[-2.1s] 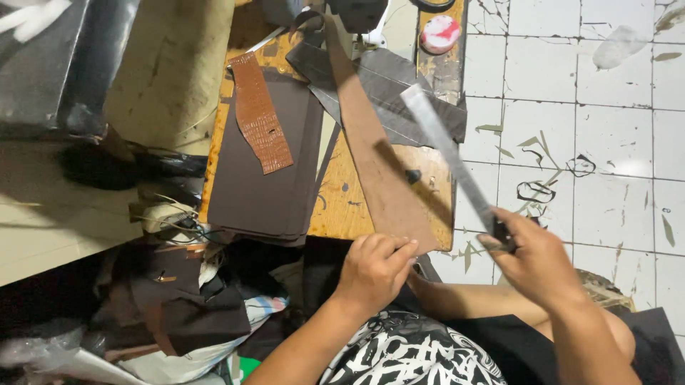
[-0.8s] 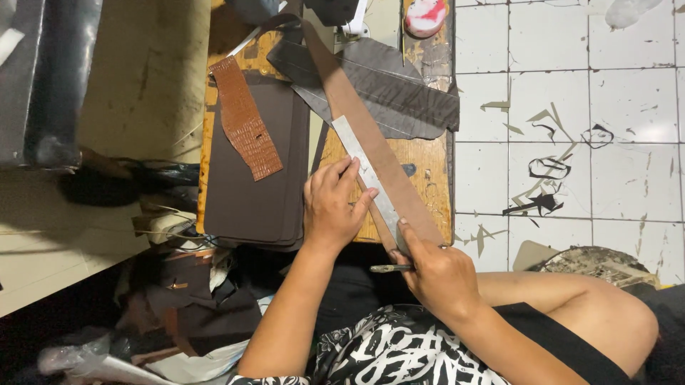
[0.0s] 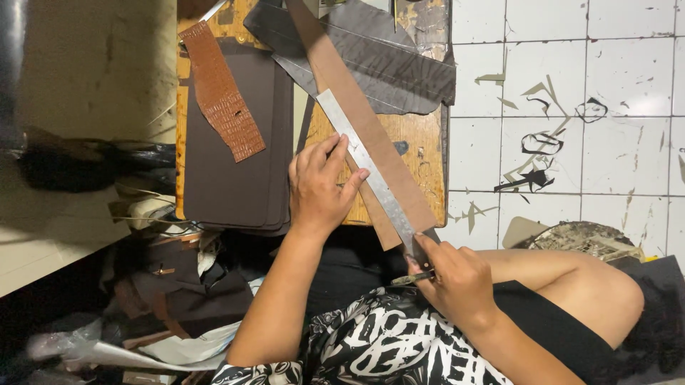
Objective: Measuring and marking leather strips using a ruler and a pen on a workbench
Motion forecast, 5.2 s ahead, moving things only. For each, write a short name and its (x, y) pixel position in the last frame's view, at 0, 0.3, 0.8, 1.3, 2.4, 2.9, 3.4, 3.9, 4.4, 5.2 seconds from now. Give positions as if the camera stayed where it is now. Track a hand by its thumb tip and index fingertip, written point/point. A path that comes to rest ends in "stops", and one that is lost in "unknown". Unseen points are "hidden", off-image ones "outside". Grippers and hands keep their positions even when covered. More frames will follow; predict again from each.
dark pen: (412, 278) (414, 278) (413, 278) (413, 279) (415, 278) (414, 278) (445, 159) (379, 111) (435, 211) (454, 250)
left hand: (365, 171)/(346, 139) (365, 172)/(347, 139) (365, 172)/(348, 139) (366, 173)/(348, 139) (368, 172)/(350, 140) (371, 180)/(348, 138) (379, 199)/(348, 138) (379, 198)/(347, 140) (380, 197)/(346, 138) (391, 209)/(346, 139)
right hand: (413, 258)/(419, 236) (411, 258)/(418, 236) (411, 258)/(418, 236) (411, 259)/(418, 236) (411, 260)/(419, 237) (411, 261)/(418, 238) (410, 149)/(404, 155) (355, 111)/(356, 106) (404, 200)/(407, 199) (422, 231)/(425, 236)

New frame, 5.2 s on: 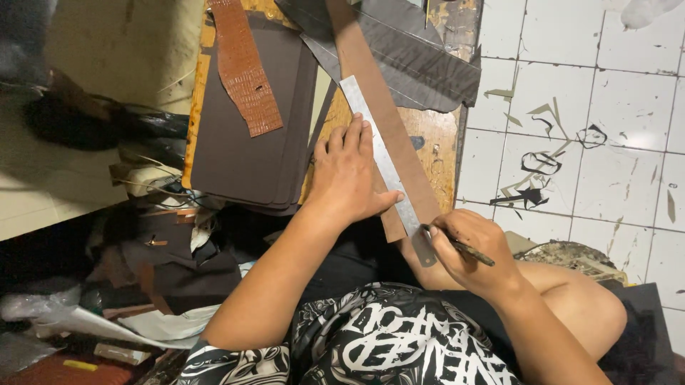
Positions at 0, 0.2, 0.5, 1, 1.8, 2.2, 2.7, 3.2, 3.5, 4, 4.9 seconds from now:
steel ruler: (386, 169) (386, 169) (386, 171) (500, 128) (451, 175) (442, 176) (446, 175) (443, 164) (444, 155) (442, 154) (442, 163)
dark pen: (459, 246) (460, 249) (454, 246) (559, 247) (548, 141) (541, 138) (544, 136) (546, 123) (545, 115) (539, 112) (542, 121)
long tapered tan leather strip: (376, 98) (376, 98) (376, 98) (370, 106) (358, 122) stops
left hand: (400, 200)/(364, 126) (399, 200)/(364, 126) (399, 197)/(364, 124) (399, 242)/(377, 183) (347, 240)/(365, 230) (347, 238)/(366, 227) (382, 257)/(364, 208) (384, 253)/(366, 207) (390, 253)/(366, 208) (391, 246)/(365, 208) (394, 255)/(365, 207)
right hand: (430, 224)/(432, 229) (432, 227)/(435, 233) (441, 250)/(443, 238) (518, 239)/(522, 222) (510, 157)/(536, 166) (503, 155)/(528, 162) (505, 154)/(533, 163) (506, 139)/(533, 147) (505, 132)/(530, 141) (500, 130)/(531, 138) (503, 142)/(532, 148)

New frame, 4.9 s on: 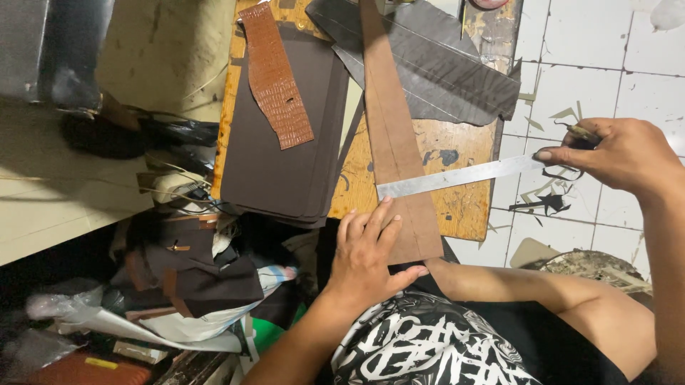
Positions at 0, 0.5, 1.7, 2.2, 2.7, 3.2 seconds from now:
dark pen: (583, 134) (580, 137) (440, 187) (419, 181) stops
right hand: (540, 155)/(571, 161) (537, 158)/(567, 162) (411, 194)/(409, 182) (385, 190)/(387, 181) (383, 190)/(385, 182) (389, 190)/(388, 187)

